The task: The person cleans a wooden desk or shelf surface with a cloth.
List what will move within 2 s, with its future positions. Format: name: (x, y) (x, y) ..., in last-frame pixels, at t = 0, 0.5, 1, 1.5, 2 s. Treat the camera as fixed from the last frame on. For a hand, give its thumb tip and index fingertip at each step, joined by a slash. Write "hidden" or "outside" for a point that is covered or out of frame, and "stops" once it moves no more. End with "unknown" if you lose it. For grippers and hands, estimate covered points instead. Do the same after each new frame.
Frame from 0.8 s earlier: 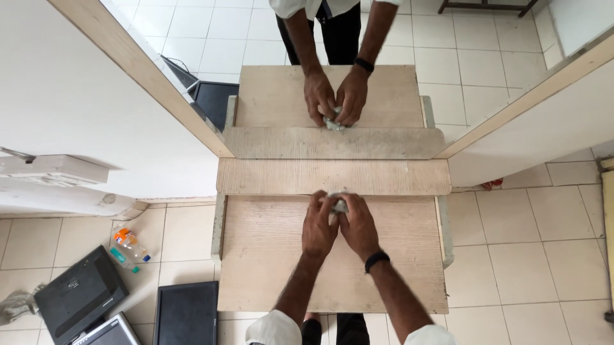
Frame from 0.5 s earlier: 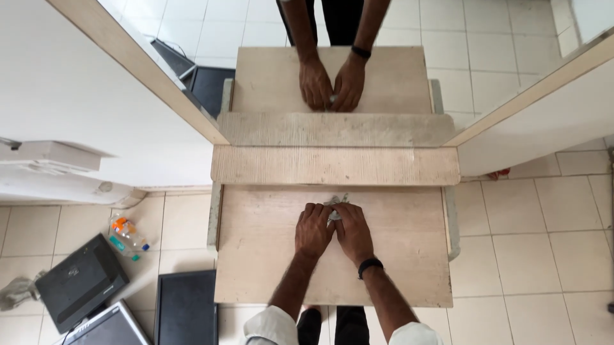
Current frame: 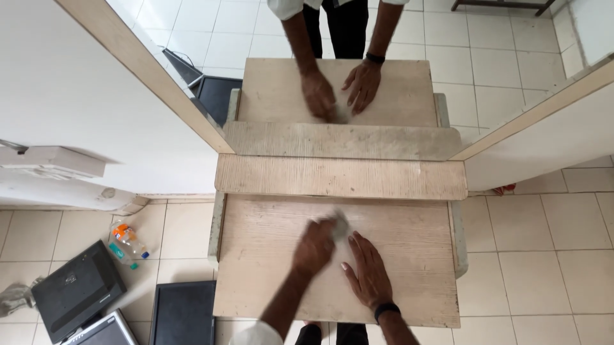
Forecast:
small crumpled gray-white cloth: (339, 226) (332, 220) (355, 224) (332, 221) (324, 219)
left hand: (324, 240)/(328, 224) (325, 235)/(331, 218) (344, 242)/(347, 227) (338, 237)/(334, 219) (328, 229)/(324, 213)

